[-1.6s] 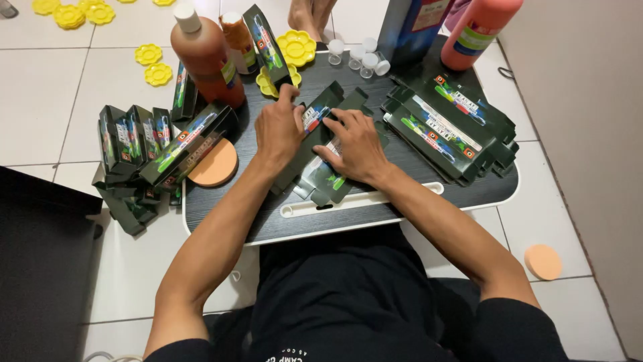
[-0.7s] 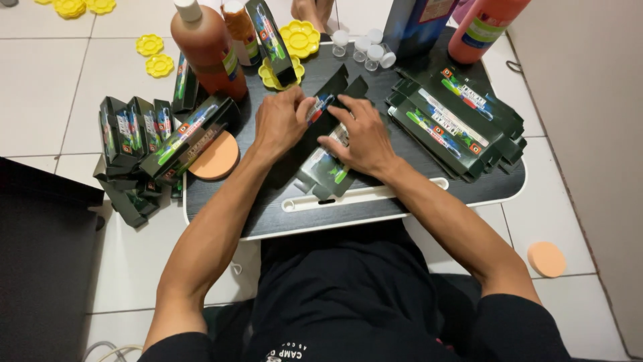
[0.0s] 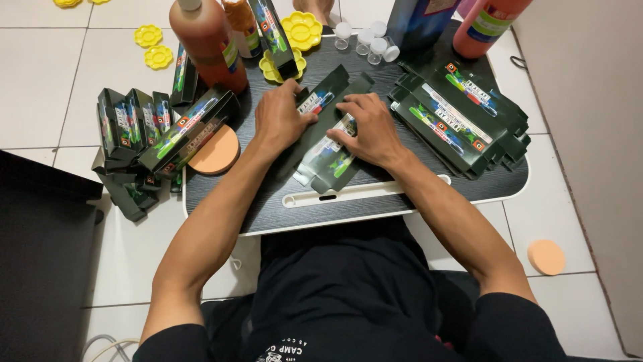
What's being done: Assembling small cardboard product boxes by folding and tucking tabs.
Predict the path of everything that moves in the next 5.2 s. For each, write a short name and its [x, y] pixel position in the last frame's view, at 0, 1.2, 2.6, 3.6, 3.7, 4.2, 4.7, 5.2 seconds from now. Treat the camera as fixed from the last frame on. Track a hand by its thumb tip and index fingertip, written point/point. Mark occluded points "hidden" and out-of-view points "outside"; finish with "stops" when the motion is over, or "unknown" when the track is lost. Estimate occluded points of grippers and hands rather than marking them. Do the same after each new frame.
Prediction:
dark green cardboard box blank with white inside: [321, 132] [337, 135] [328, 138] [330, 133] [326, 133] [332, 132] [338, 126] [339, 135]
left hand: [312, 120]/[298, 94] [346, 157]/[326, 128] [330, 157]/[312, 152] [309, 126]/[301, 116] [313, 127]/[298, 115] [320, 130]/[314, 126] [353, 151]/[321, 141] [343, 150]/[326, 142]
right hand: [329, 133]/[338, 106] [340, 132]/[327, 108] [334, 111]/[340, 93] [341, 110]/[360, 74] [338, 122]/[356, 98] [337, 130]/[350, 118] [383, 92]/[380, 80] [338, 122]/[333, 107]

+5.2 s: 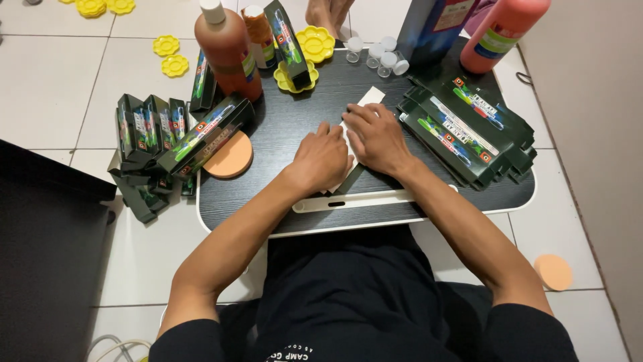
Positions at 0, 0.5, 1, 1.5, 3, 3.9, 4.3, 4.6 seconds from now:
dark green cardboard box blank with white inside: [349, 143] [347, 142] [349, 142] [349, 142] [344, 102] [355, 183] [344, 156] [344, 148]
left hand: [352, 157]/[335, 150] [345, 155]/[338, 138] [353, 165]/[342, 142] [356, 161]/[336, 139] [313, 105]/[312, 104] [347, 145]/[354, 100] [323, 134]/[325, 112] [319, 130]/[322, 111]
right hand: [348, 131]/[343, 117] [345, 130]/[346, 116] [341, 130]/[349, 109] [346, 124]/[352, 107] [356, 113]/[386, 82] [365, 155]/[344, 124] [361, 146]/[355, 120] [356, 130]/[353, 113]

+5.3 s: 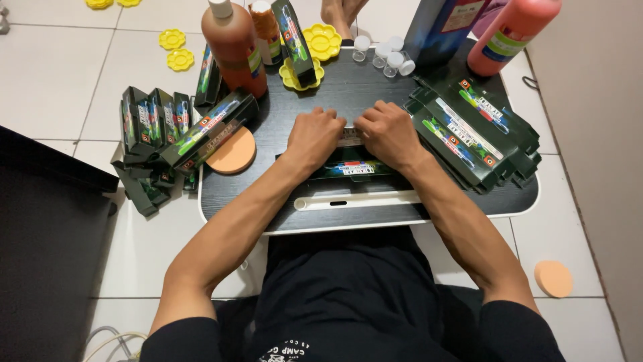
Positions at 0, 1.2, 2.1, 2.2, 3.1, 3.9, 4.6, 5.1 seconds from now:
left hand: [340, 131]/[338, 130] [341, 146]/[335, 143] [323, 131]/[323, 132] [321, 131]/[321, 131] [346, 149]/[325, 136] [347, 145]/[327, 133] [342, 129]/[339, 128] [333, 129]/[334, 123]
right hand: [357, 125]/[364, 130] [349, 146]/[347, 133] [353, 130]/[367, 130] [353, 131]/[371, 128] [352, 136]/[371, 129] [354, 130]/[371, 127] [358, 126]/[361, 122] [366, 119]/[370, 115]

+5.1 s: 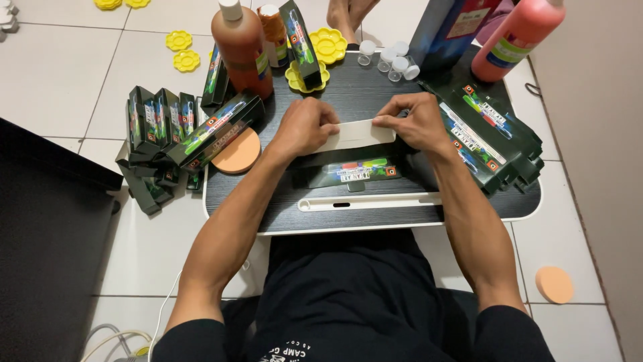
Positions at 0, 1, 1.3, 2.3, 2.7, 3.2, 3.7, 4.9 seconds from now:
left hand: [338, 130]/[339, 124] [333, 134]/[336, 118] [360, 151]/[365, 114] [345, 126]/[345, 122] [344, 122]/[341, 116] [325, 124]/[329, 123] [340, 136]/[336, 139] [344, 138]/[337, 131]
right hand: [371, 121]/[375, 116] [395, 104]/[400, 93] [385, 107]/[386, 98] [380, 117]/[382, 110] [375, 116]/[375, 105] [373, 115]/[374, 115] [367, 132]/[373, 124] [363, 137]/[365, 126]

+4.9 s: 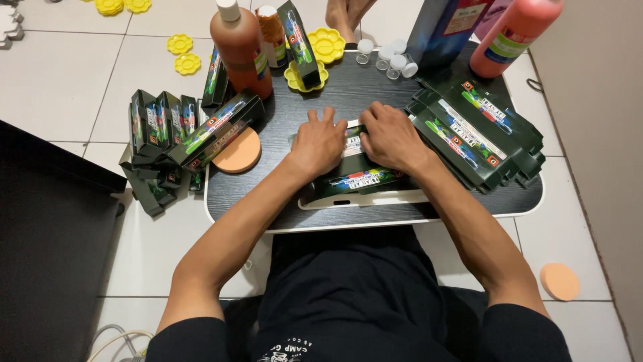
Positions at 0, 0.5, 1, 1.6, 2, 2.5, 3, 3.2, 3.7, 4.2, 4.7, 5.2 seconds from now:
dark green cardboard box blank with white inside: [354, 158] [356, 158] [358, 160] [356, 115] [384, 77] [385, 97] [372, 130] [371, 133] [371, 140] [368, 137] [365, 140] [367, 134]
left hand: [343, 137]/[337, 130] [346, 135]/[339, 123] [346, 130]/[336, 122] [342, 88]/[331, 95] [396, 138]/[399, 128] [358, 100]/[352, 85] [331, 102]/[324, 73] [328, 108]/[331, 96] [330, 105]/[324, 98] [338, 97]/[327, 96] [316, 91]/[312, 80] [329, 98]/[318, 86]
right hand: [362, 135]/[364, 125] [365, 130]/[365, 122] [370, 113]/[372, 108] [416, 73]/[436, 61] [402, 105]/[405, 81] [417, 91]/[411, 78] [371, 128]/[389, 117] [371, 128]/[387, 104] [370, 130]/[382, 109] [367, 128]/[382, 107] [369, 122]/[393, 66] [373, 116]/[396, 67]

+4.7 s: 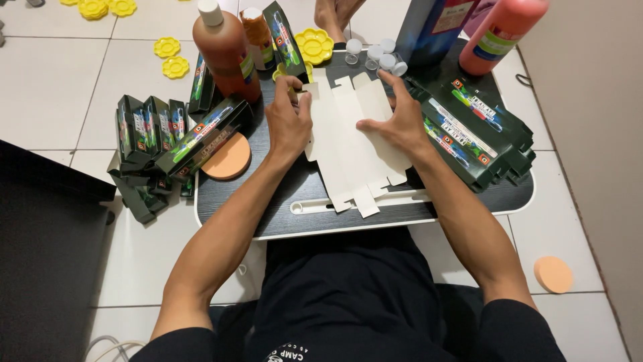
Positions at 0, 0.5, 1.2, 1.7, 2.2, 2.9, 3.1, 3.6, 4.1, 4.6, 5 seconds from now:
dark green cardboard box blank with white inside: [355, 142] [356, 136] [358, 138] [363, 155] [365, 157] [353, 150] [356, 153] [360, 154] [364, 156] [361, 157] [364, 162]
left hand: [303, 94]/[299, 83] [317, 101]/[305, 89] [315, 105]/[308, 87] [326, 114]/[316, 103] [327, 118]/[320, 114] [323, 115]/[312, 98] [325, 114]/[318, 105] [326, 117]/[316, 105] [327, 116]/[325, 117] [327, 112]/[326, 113] [327, 108]/[330, 112]
right hand: [358, 124]/[380, 67] [361, 118]/[383, 68] [354, 128]/[369, 79] [335, 147]/[339, 109] [330, 144]/[338, 105] [329, 150]/[338, 106] [329, 150]/[339, 105] [329, 146]/[342, 103] [331, 143]/[343, 102] stops

